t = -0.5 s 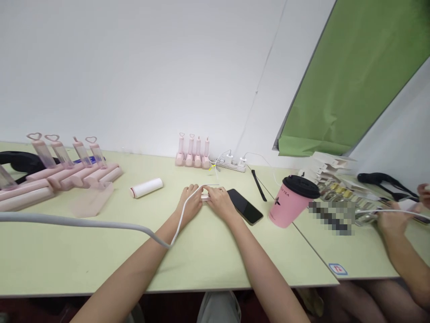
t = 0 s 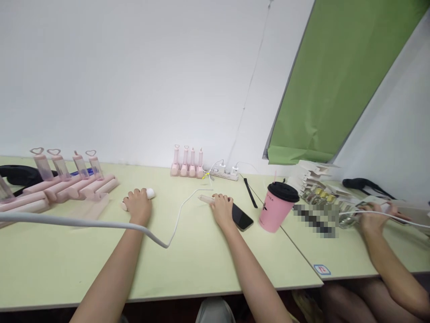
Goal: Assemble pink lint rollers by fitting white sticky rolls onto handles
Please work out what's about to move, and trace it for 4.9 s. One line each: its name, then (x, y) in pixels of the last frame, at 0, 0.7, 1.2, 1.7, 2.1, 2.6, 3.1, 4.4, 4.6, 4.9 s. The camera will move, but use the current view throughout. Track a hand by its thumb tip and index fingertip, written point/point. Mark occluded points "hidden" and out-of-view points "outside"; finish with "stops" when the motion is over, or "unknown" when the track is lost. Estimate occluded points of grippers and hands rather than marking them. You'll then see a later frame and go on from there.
white sticky roll: (139, 197) (196, 206) (198, 217) (193, 234) (170, 234) (171, 207) (176, 189) (167, 241) (170, 225) (175, 206)
pink lint roller head: (195, 199) (192, 194) (200, 225) (196, 227) (175, 226) (174, 203) (178, 185) (173, 232) (175, 219) (178, 201)
left hand: (148, 199)/(146, 193) (198, 198)/(194, 189) (158, 183)/(165, 186) (161, 183)/(167, 187) (162, 185)/(167, 188) (164, 187)/(168, 189) (162, 188)/(166, 189) (167, 192)/(170, 193) stops
right hand: (212, 203)/(213, 197) (199, 199)/(197, 194) (205, 228)/(203, 220) (202, 231)/(197, 222) (177, 231)/(175, 222) (177, 210)/(176, 202) (180, 190)/(181, 183) (175, 236)/(172, 225) (178, 223)/(174, 214) (180, 205)/(180, 200)

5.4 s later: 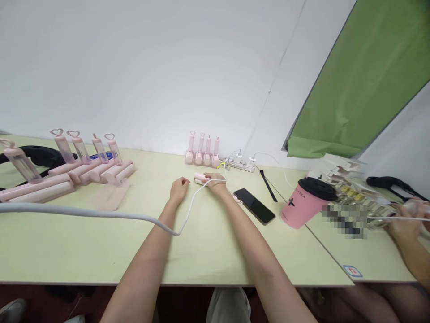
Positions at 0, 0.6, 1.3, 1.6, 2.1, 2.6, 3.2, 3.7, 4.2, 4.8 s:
white sticky roll: (200, 181) (199, 188) (193, 197) (198, 207) (202, 206) (205, 194) (203, 197) (210, 217) (207, 202) (217, 193)
pink lint roller head: (201, 177) (199, 182) (193, 203) (195, 217) (196, 212) (206, 202) (204, 203) (206, 206) (208, 209) (217, 200)
left hand: (188, 182)/(190, 183) (188, 182)/(190, 184) (188, 182)/(190, 184) (188, 180)/(190, 184) (189, 180)/(190, 185) (188, 177)/(190, 184) (188, 177)/(190, 184) (186, 177)/(190, 185) (181, 174)/(184, 177) (212, 193)/(211, 184)
right hand: (204, 180)/(203, 176) (203, 187)/(203, 181) (190, 201)/(192, 186) (193, 216)/(187, 203) (186, 205)/(189, 192) (196, 180)/(196, 174) (193, 183)/(194, 176) (184, 235)/(184, 208) (194, 189)/(194, 184) (228, 192)/(224, 188)

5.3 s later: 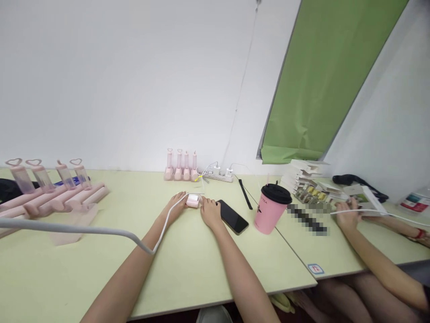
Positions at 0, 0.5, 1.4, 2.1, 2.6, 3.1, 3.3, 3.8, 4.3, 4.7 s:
white sticky roll: (192, 198) (188, 195) (183, 195) (183, 218) (173, 209) (168, 190) (175, 193) stops
pink lint roller head: (191, 204) (190, 201) (186, 199) (181, 228) (174, 218) (173, 192) (179, 196) (178, 193) (180, 198) (179, 196)
pink handle with heart loop: (202, 201) (202, 201) (201, 199) (198, 206) (195, 211) (187, 198) (192, 197) (191, 199) stops
left hand: (186, 205)/(191, 197) (191, 207)/(189, 200) (186, 203)/(181, 191) (189, 203)/(185, 206) (162, 196)/(165, 202) (163, 187)/(175, 195) (172, 187)/(179, 194) (177, 188)/(175, 195) (181, 193)/(171, 198) (179, 192)/(171, 197)
right hand: (203, 207)/(203, 197) (204, 206)/(203, 198) (203, 203)/(201, 196) (191, 207)/(190, 200) (188, 199)/(189, 200) (186, 200)/(185, 199) (192, 199)/(191, 196) (189, 203)/(192, 202) (189, 207)/(191, 204) (189, 206)/(192, 198)

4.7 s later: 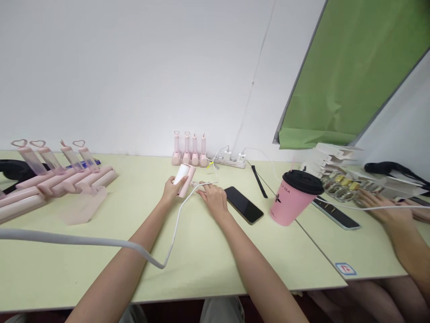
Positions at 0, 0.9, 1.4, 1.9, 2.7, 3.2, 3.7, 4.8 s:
white sticky roll: (181, 175) (182, 178) (187, 178) (193, 184) (206, 211) (199, 201) (172, 166) (191, 190)
pink lint roller head: (187, 181) (188, 182) (194, 185) (199, 192) (212, 216) (202, 206) (175, 170) (195, 194)
pink handle with heart loop: (200, 187) (201, 186) (204, 189) (206, 196) (225, 220) (212, 209) (209, 205) (203, 199)
left hand: (187, 177)/(179, 183) (191, 180)/(191, 184) (197, 183)/(194, 184) (201, 191)/(196, 188) (170, 177)/(170, 179) (169, 180)/(171, 183) (160, 172)/(166, 173) (161, 180)/(167, 180)
right hand: (198, 192)/(201, 184) (200, 190)/(203, 183) (203, 193)/(206, 190) (207, 198)/(209, 197) (228, 225)/(224, 215) (216, 210)/(214, 211) (179, 173)/(182, 173) (206, 208)/(200, 195)

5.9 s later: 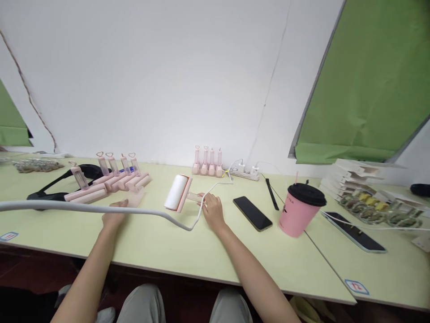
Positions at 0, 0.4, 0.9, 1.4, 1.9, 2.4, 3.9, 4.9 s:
white sticky roll: (175, 192) (184, 192) (197, 189) (196, 186) (187, 194) (194, 189) stops
pink lint roller head: (184, 195) (191, 195) (202, 193) (199, 191) (193, 198) (200, 192) stops
pink handle with heart loop: (196, 198) (202, 199) (213, 199) (211, 197) (205, 202) (212, 196) stops
translucent pink roller cover: (160, 201) (170, 202) (187, 183) (184, 186) (185, 194) hidden (193, 186) (192, 188)
right hand: (199, 202)/(198, 196) (205, 202)/(205, 198) (213, 202)/(213, 198) (212, 200)/(211, 198) (207, 204)/(206, 201) (213, 198)/(213, 194) stops

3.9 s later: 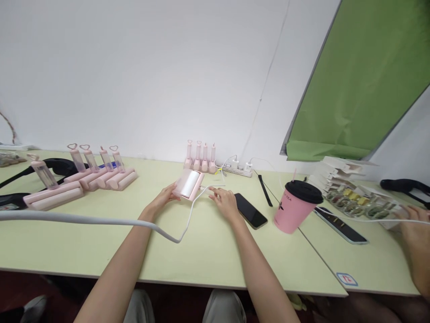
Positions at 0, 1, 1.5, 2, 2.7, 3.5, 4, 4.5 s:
white sticky roll: (190, 184) (188, 186) (194, 183) (193, 188) (193, 194) (194, 191) (195, 195) (192, 198)
pink lint roller head: (197, 187) (195, 189) (202, 184) (200, 185) (200, 190) (201, 194) (201, 200) (198, 202)
pink handle with heart loop: (208, 191) (206, 193) (212, 193) (211, 192) (211, 194) (210, 198) (210, 203) (207, 204)
translucent pink roller cover: (185, 183) (184, 186) (190, 183) (188, 187) (188, 193) (190, 191) (191, 196) (191, 199)
left hand: (178, 185)/(182, 183) (185, 189)/(181, 178) (192, 195)/(181, 178) (191, 198)/(188, 179) (191, 206)/(191, 186) (191, 194)/(193, 189) (192, 192)/(184, 184) (196, 194)/(189, 187)
right hand: (211, 195)/(209, 189) (210, 196)/(207, 189) (208, 196)/(211, 191) (212, 195)/(211, 190) (210, 199)/(207, 194) (208, 194)/(211, 204) (207, 198)/(209, 207) (204, 200)/(206, 210)

